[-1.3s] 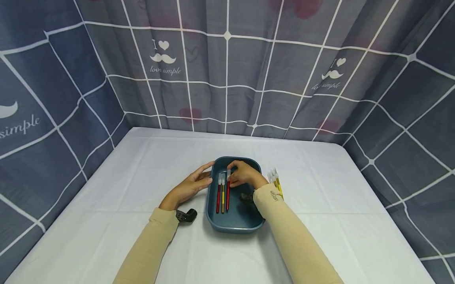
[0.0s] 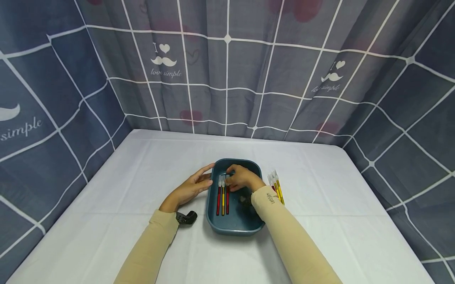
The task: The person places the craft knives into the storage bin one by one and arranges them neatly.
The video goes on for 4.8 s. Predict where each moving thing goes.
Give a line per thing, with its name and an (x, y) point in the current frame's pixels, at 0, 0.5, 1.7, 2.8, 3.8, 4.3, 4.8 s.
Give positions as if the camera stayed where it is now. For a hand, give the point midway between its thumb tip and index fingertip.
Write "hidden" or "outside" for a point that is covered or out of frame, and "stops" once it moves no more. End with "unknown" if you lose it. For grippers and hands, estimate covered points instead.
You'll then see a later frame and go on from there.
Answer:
right hand: (224, 178) (226, 178) (239, 171) (269, 164) (277, 173) (279, 181) (279, 186)

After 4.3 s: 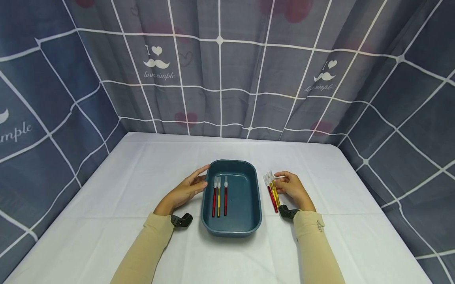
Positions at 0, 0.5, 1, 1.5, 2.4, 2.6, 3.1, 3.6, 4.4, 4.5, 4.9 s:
gold craft knife with clear cap: (275, 190) (276, 188) (278, 188) (280, 184) (273, 178) (271, 177) (260, 176) (248, 180) (235, 187) (234, 189) (232, 193)
right hand: (274, 181) (275, 185) (277, 185) (277, 177) (270, 171) (268, 170) (259, 170) (245, 172) (233, 179) (231, 181) (229, 186)

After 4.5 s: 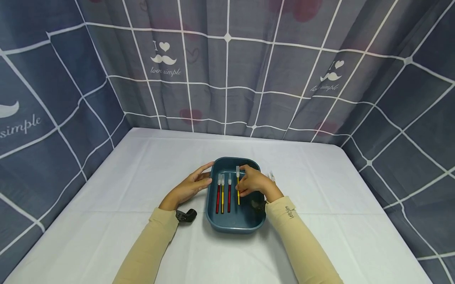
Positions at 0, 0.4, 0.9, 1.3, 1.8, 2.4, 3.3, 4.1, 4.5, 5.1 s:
gold craft knife with clear cap: (238, 186) (236, 191) (231, 193) stops
right hand: (235, 178) (233, 183) (228, 186) (225, 185) (226, 184) (227, 182) (234, 172) (257, 168) (265, 170) (273, 176)

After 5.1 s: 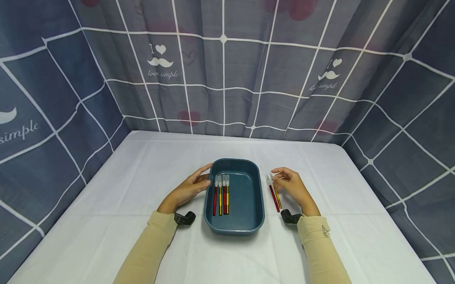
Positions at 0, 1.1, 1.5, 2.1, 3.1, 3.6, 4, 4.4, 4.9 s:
gold craft knife with clear cap: (277, 192) (277, 192) (278, 193) (281, 192) (278, 187) (275, 182) (274, 182) (268, 181) (261, 180)
right hand: (272, 177) (276, 188) (276, 191) (277, 188) (273, 179) (271, 175) (269, 172) (265, 171) (257, 169)

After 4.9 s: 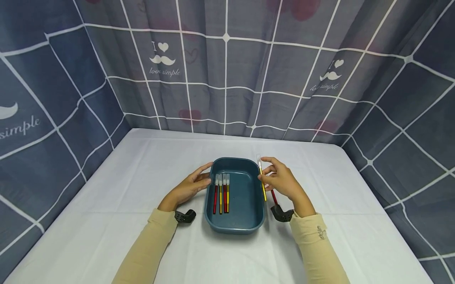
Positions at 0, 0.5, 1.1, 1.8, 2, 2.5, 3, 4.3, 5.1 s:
gold craft knife with clear cap: (262, 179) (253, 178) (243, 181) (235, 186) (235, 188) (234, 192) (232, 194) stops
right hand: (258, 169) (249, 169) (238, 171) (232, 177) (231, 179) (230, 185) (228, 185) (229, 182) (232, 181)

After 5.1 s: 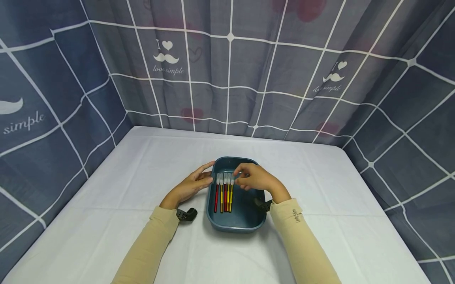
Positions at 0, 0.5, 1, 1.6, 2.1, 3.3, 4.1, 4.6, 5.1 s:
right hand: (233, 180) (240, 177) (256, 176) (267, 173) (271, 178) (270, 187) (270, 188) (271, 186) (273, 182)

